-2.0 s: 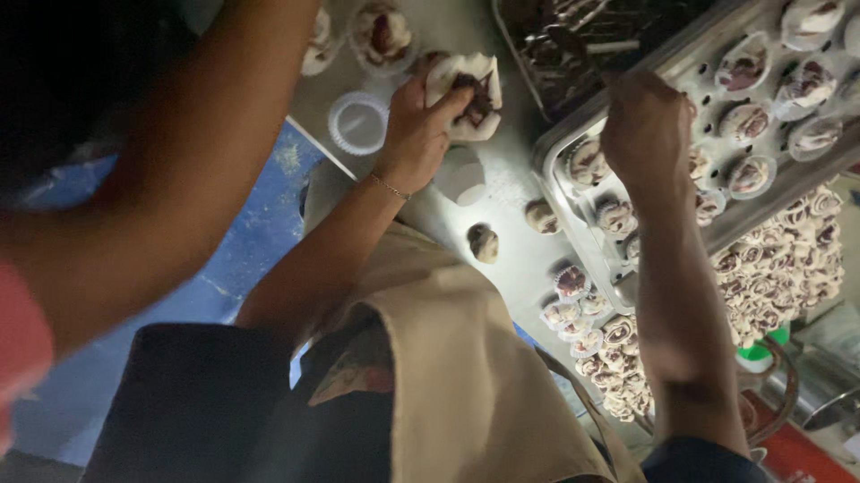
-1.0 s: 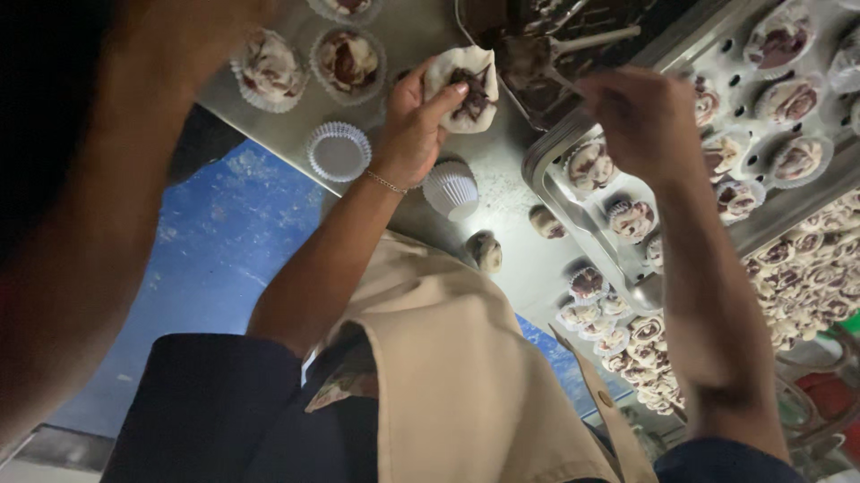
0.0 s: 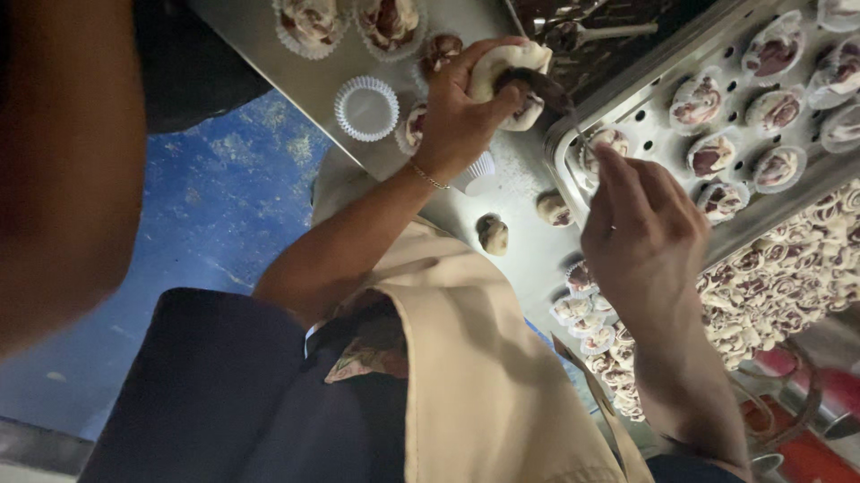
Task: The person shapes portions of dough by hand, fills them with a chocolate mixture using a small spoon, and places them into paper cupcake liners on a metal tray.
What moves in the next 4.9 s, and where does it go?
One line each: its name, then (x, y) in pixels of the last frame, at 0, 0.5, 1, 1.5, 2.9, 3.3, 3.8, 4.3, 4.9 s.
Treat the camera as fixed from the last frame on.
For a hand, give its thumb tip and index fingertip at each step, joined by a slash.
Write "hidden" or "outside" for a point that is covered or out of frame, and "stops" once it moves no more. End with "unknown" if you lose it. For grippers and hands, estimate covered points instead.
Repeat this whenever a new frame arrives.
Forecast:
marbled dough portion: (511, 85) (498, 77) (549, 77) (589, 156) (678, 258) (663, 246) (628, 236) (629, 236) (693, 284)
small metal spoon: (564, 107) (561, 72) stops
left hand: (521, 89)/(525, 46) (497, 70)/(505, 39) (549, 78)/(568, 30) (597, 164)/(645, 129) (674, 271)/(709, 247) (664, 254)/(700, 242) (657, 200)/(666, 222) (633, 141)/(650, 201) (754, 216)/(712, 256)
right hand: (610, 171)/(602, 148) (592, 68)/(598, 46) (546, 136)/(580, 110) (586, 194)/(631, 176) (676, 276)/(700, 277) (653, 265)/(691, 264) (607, 253)/(632, 254) (638, 262)/(670, 267) (667, 308)/(704, 311)

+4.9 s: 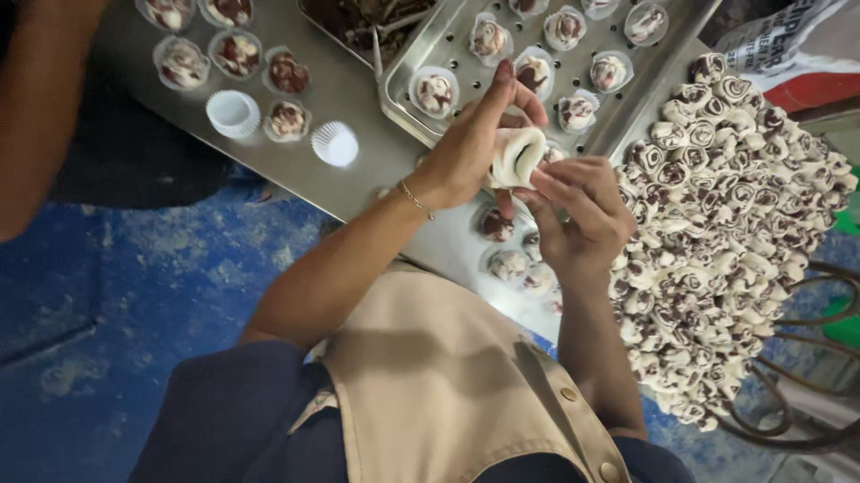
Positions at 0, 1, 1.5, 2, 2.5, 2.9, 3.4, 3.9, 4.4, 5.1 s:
marbled dough portion: (517, 157) (541, 142) (557, 136) (554, 149) (554, 140) (527, 155) (511, 176) (521, 156) (481, 229) (371, 181)
left hand: (499, 62)/(534, 126) (544, 43)/(574, 97) (547, 50)/(585, 116) (571, 65)/(565, 145) (530, 97)/(582, 131) (538, 69)/(558, 149) (562, 89)/(526, 176) (513, 95)/(533, 124) (410, 186)/(452, 195) (294, 218)/(305, 196)
right hand: (515, 193)/(537, 174) (546, 177)/(572, 163) (560, 158)/(592, 147) (549, 167)/(581, 144) (547, 157)/(569, 146) (529, 184)/(554, 148) (522, 176)/(534, 155) (544, 160)/(565, 123) (473, 233)/(465, 210) (365, 199)/(378, 167)

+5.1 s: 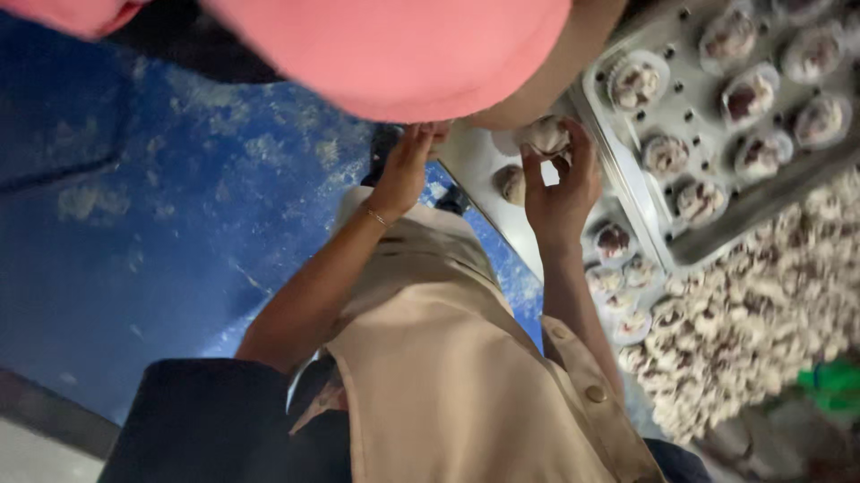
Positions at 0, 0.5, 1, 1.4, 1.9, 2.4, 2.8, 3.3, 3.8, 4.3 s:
marbled dough portion: (544, 136) (539, 162) (497, 154) (494, 143) (491, 139) (506, 135) (515, 161) (487, 147) (509, 155) (469, 206)
stack of white paper liners: (635, 130) (635, 130) (635, 130) (442, 113) (448, 115) (420, 100) (384, 76) (402, 87) stops
single white paper liner: hidden hidden hidden hidden hidden (468, 117) (484, 145) (454, 120) (474, 148) (476, 204)
left hand: (427, 139)/(442, 115) (411, 162)/(422, 143) (400, 141)/(417, 124) (428, 117)/(454, 128) (431, 133)/(450, 108) (371, 108)/(412, 105) (359, 90)/(385, 80) (432, 158)/(444, 110) (405, 113)/(487, 126) (432, 142)/(491, 173)
right hand: (526, 153)/(562, 124) (512, 169)/(542, 153) (479, 163)/(502, 140) (475, 150)/(500, 129) (470, 144)/(494, 120) (489, 142)/(510, 116) (502, 164)/(519, 142) (466, 153)/(499, 121) (487, 165)/(534, 132) (508, 206)/(512, 184)

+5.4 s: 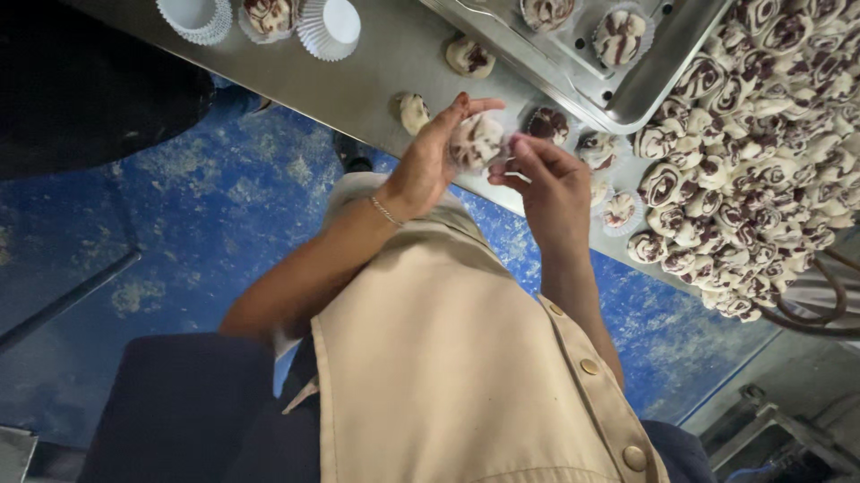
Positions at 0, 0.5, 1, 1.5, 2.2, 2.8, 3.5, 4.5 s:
marbled dough portion: (476, 141) (477, 144) (482, 140) (514, 175) (560, 147) stops
marbled dough portion: (413, 111) (413, 111) (413, 111) (413, 111) (413, 111) (417, 104) (499, 97) (553, 53)
single white paper liner: (478, 142) (482, 146) (491, 140) (513, 179) (559, 151) stops
left hand: (453, 97)/(500, 106) (456, 89)/(505, 114) (449, 83)/(505, 111) (492, 128)/(516, 155) (315, 74)/(332, 73) (380, 24)/(473, 40) outside outside
right hand: (526, 144)/(514, 136) (504, 173)/(504, 125) (487, 181)/(516, 126) (481, 209)/(545, 135) (439, 123)/(452, 70) (437, 119)/(447, 95) (493, 151)/outside (568, 149)/outside

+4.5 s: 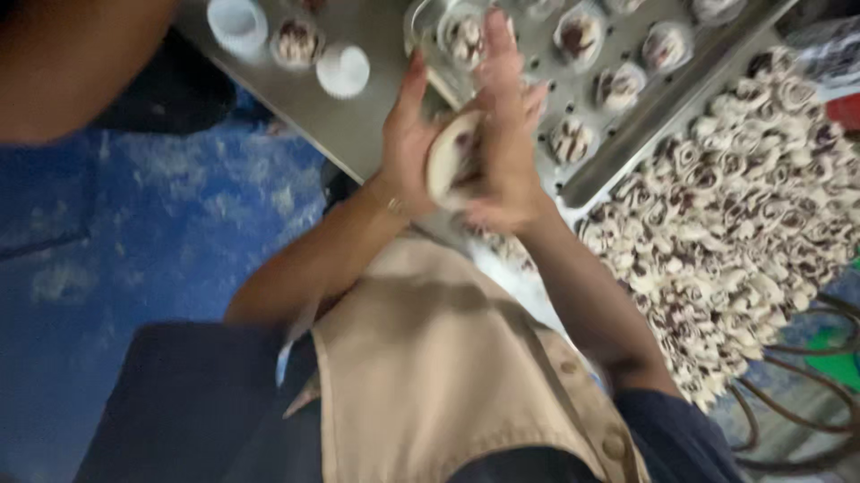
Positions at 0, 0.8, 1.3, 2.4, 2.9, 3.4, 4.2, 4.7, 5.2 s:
marbled dough portion: (457, 161) (472, 137) (469, 151) (435, 170) (482, 127) (537, 120) (456, 64) (415, 35) (398, 13)
left hand: (407, 72)/(516, 89) (448, 57)/(537, 65) (412, 40)/(523, 44) (403, 84)/(491, 95) (430, 61)/(510, 42) (534, 71)/outside (438, 62)/(445, 33) (402, 27)/(405, 15) (375, 8)/outside
right hand: (455, 233)/(484, 90) (516, 179)/(562, 3) (496, 213)/(572, 47) (443, 197)/(507, 102) (548, 111)/(569, 63) (542, 112)/(526, 85) (480, 74)/(474, 50) (564, 68)/(559, 13) (492, 55)/(490, 43)

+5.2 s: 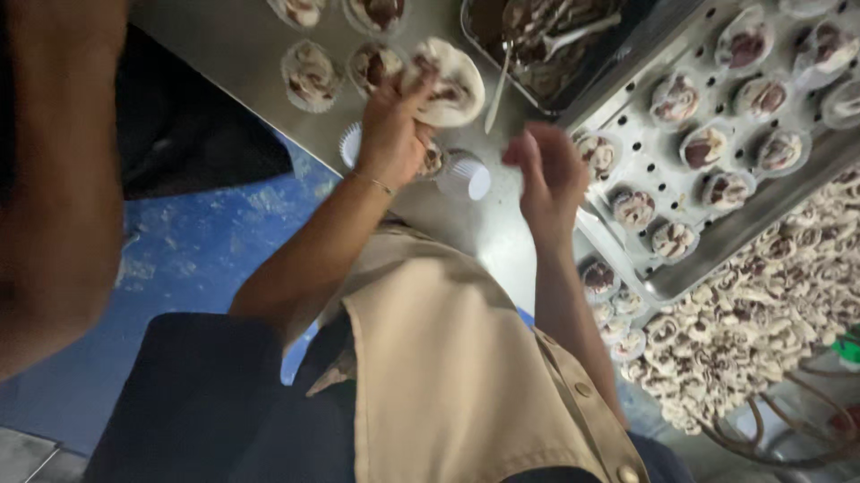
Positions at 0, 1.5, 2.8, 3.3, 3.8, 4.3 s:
marbled dough portion: (445, 83) (428, 62) (437, 64) stops
small metal spoon: (500, 81) outside (546, 10) (534, 6) (528, 11) (547, 19)
left hand: (425, 77)/(430, 66) (419, 56)/(428, 32) (422, 63)/(430, 39) (422, 61)/(430, 36) (423, 63)/(429, 38) (420, 62)/(434, 43)
right hand: (529, 139)/(528, 124) outside (586, 6)/outside (589, 29)/(559, 29) (584, 39)/(554, 37) (598, 59)/(583, 45)

